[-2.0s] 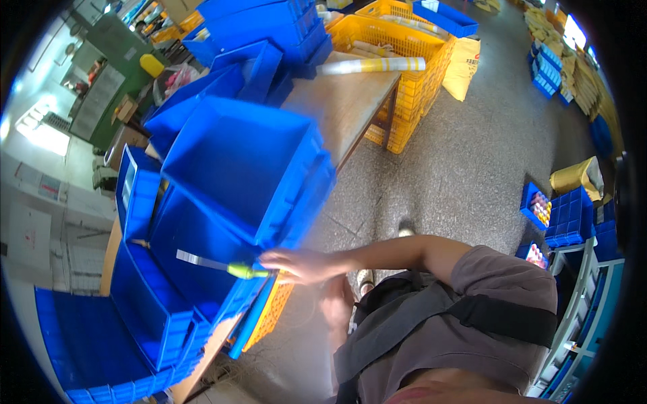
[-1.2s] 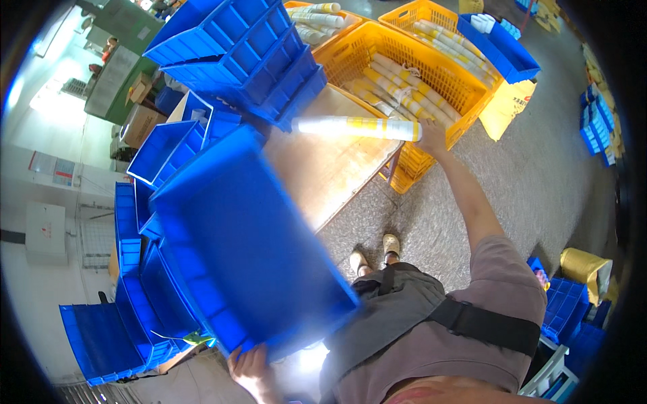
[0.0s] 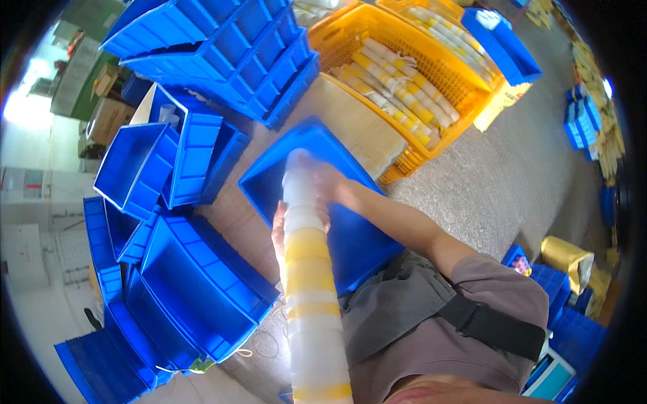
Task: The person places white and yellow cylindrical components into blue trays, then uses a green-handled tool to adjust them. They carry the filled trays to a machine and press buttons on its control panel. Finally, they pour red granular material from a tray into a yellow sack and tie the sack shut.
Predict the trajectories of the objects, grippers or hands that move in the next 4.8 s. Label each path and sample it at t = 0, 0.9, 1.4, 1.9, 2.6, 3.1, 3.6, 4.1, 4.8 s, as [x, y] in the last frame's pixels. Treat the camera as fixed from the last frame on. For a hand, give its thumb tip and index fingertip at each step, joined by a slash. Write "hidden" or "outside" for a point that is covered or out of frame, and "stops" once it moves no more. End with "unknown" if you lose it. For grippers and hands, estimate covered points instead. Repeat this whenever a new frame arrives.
stack of white and yellow cups, white tip: [311, 283] [282, 250] [273, 274] [255, 251] [268, 297] [279, 318] [276, 305] [286, 317] [288, 318]
left hand: [277, 205]/[311, 192] [264, 195]/[296, 190] [264, 228]/[293, 216] [275, 216]/[310, 210] [269, 253]/[298, 245] [299, 257]/[322, 257] [291, 260]/[318, 259] [290, 286]/[320, 281] [306, 276]/[328, 274]
right hand: [304, 154]/[290, 169] [286, 160]/[276, 171] [282, 187]/[277, 200] [310, 169]/[304, 183] [292, 196]/[283, 213] [313, 190]/[303, 203] [311, 212]/[300, 224] [308, 222]/[301, 234] [328, 218]/[317, 228]

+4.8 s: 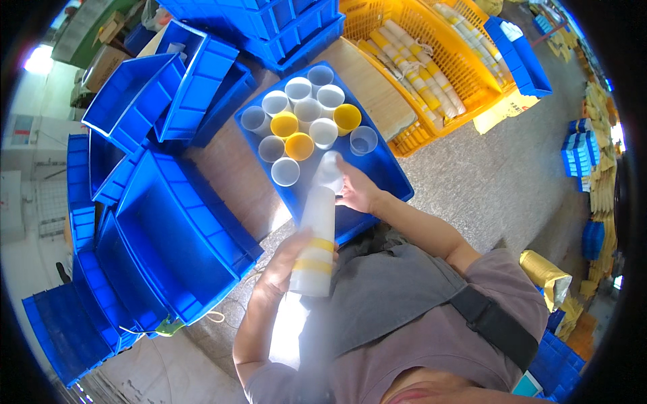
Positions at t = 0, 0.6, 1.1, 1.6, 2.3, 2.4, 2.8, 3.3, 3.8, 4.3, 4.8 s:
stack of white and yellow cups, white tip: [316, 242] [319, 254] [322, 238] [334, 203] [325, 236] [318, 228] hidden hidden hidden hidden hidden
stack of white and yellow cups, yellow tip: hidden hidden hidden hidden hidden hidden [392, 84] [392, 84] [386, 77] [406, 29] [335, 186]
left hand: [305, 227]/[325, 232] [306, 262]/[324, 261] [302, 253]/[290, 233] [313, 214]/[314, 201] [306, 229]/[312, 219] [303, 227]/[310, 212] [361, 207]/[362, 189] [400, 190]/[391, 186] [397, 179]/[387, 175] [407, 130]/[402, 114] [222, 134]/[249, 83]
right hand: [332, 172]/[318, 183] [324, 193]/[311, 205] [349, 194]/[335, 198] [400, 168]/[376, 185] [378, 173]/[362, 179] [377, 173]/[361, 182] [432, 124]/[419, 122] [416, 135]/[422, 124] [412, 116]/[418, 113] [452, 109]/[459, 94] [432, 279]/[429, 243]

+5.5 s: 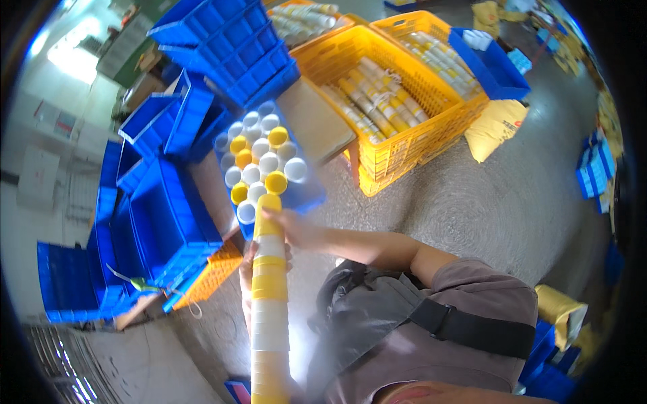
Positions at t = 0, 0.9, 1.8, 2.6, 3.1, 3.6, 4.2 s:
blue plastic tray: [266, 169] [266, 169] [266, 169] [266, 169] [266, 169] [266, 169] [279, 244]
stack of white and yellow cups, yellow tip: [270, 303] [244, 319] [215, 315] [201, 322] [199, 308] [294, 153] [305, 142]
left hand: [235, 243]/[263, 237] [224, 276]/[249, 268] [189, 266]/[214, 261] [180, 274]/[205, 263] [179, 229]/[200, 225] [266, 215]/[275, 215] [266, 301]/[271, 303]
right hand: [262, 211]/[255, 218] [257, 225]/[241, 212] [225, 234]/[210, 229] [243, 221]/[237, 188] [257, 211]/[253, 183] [333, 161]/[318, 151] [340, 146]/[318, 124]

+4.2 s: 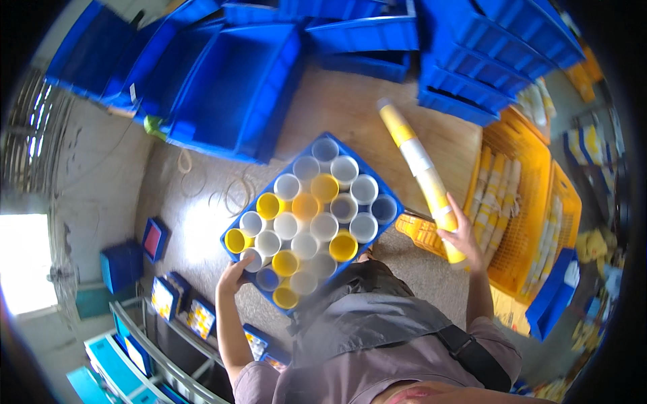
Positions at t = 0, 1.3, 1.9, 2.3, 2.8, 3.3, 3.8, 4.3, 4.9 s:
blue plastic tray: [311, 222] [171, 248] [148, 242] [141, 237] [139, 234] [137, 234] [138, 233] [138, 236] [138, 240]
green-handled air gun: [154, 125] [148, 241] [128, 210] [120, 193] [119, 204] [119, 212] [115, 224] [121, 231] [129, 230]
left hand: [254, 256]/[255, 254] [174, 275]/[176, 284] [148, 270]/[151, 276] [141, 269]/[144, 272] [139, 265]/[139, 268] [137, 257]/[135, 268] [137, 253]/[135, 263] [137, 257]/[137, 268] [138, 262]/[142, 270]
right hand: [441, 231]/[452, 195] [149, 241]/[150, 235] [126, 213]/[131, 205] [119, 197]/[125, 189] [117, 208]/[124, 202] [118, 215]/[123, 210] [114, 227]/[118, 220] [122, 232]/[124, 225] [129, 232]/[132, 224]

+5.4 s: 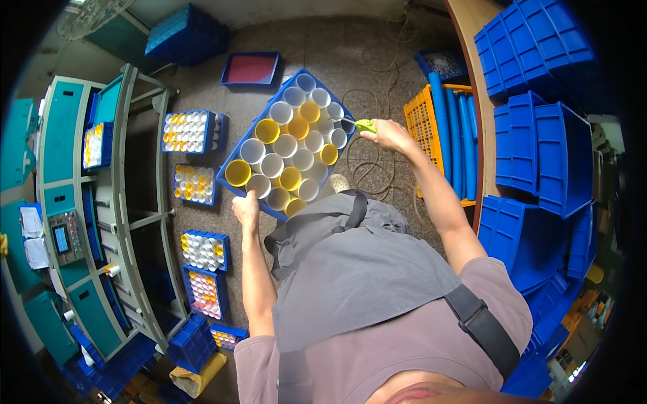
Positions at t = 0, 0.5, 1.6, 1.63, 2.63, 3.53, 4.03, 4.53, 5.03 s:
blue plastic tray: [289, 145] [287, 148] [273, 151] [272, 151] [255, 138] [159, 122] [114, 95] [95, 111] [95, 111]
green-handled air gun: [365, 125] [376, 118] [341, 167] [339, 170] [288, 140] [179, 47] [171, 48] [174, 67] [178, 139]
left hand: [252, 189]/[249, 198] [249, 195]/[250, 205] [245, 187]/[246, 196] [245, 186]/[246, 194] [223, 165]/[223, 176] [151, 160]/[156, 163] [111, 97]/[122, 99] [135, 148]/[138, 149] [86, 230]/[80, 238]
right hand: [361, 136]/[372, 132] [370, 126]/[382, 123] [343, 177]/[352, 168] [341, 182]/[350, 173] [290, 143]/[294, 129] [177, 52]/[184, 43] [169, 52]/[177, 45] [173, 72]/[178, 64] [179, 148]/[182, 140]

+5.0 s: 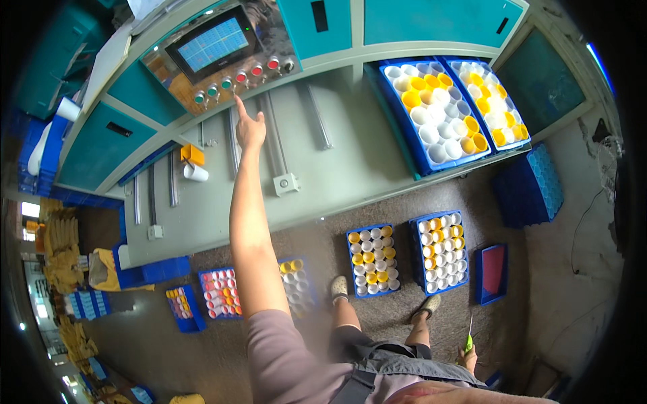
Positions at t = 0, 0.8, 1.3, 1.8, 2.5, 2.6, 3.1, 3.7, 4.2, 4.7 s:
green-handled air gun: [469, 343] [439, 368] outside outside hidden hidden hidden hidden hidden hidden
left hand: [261, 115]/[234, 98] [296, 303]/[295, 297] outside outside outside outside [366, 393]/[362, 383] [323, 398]/[321, 394] [260, 294]/[264, 288] [259, 296]/[263, 297]
right hand: [461, 349]/[467, 347] [432, 373]/[438, 371] [434, 354]/[438, 350] [406, 375]/[408, 371] outside/[406, 403] outside [437, 388]/[436, 386] [430, 344]/[431, 346] [269, 94]/[274, 78] [268, 96]/[269, 77]

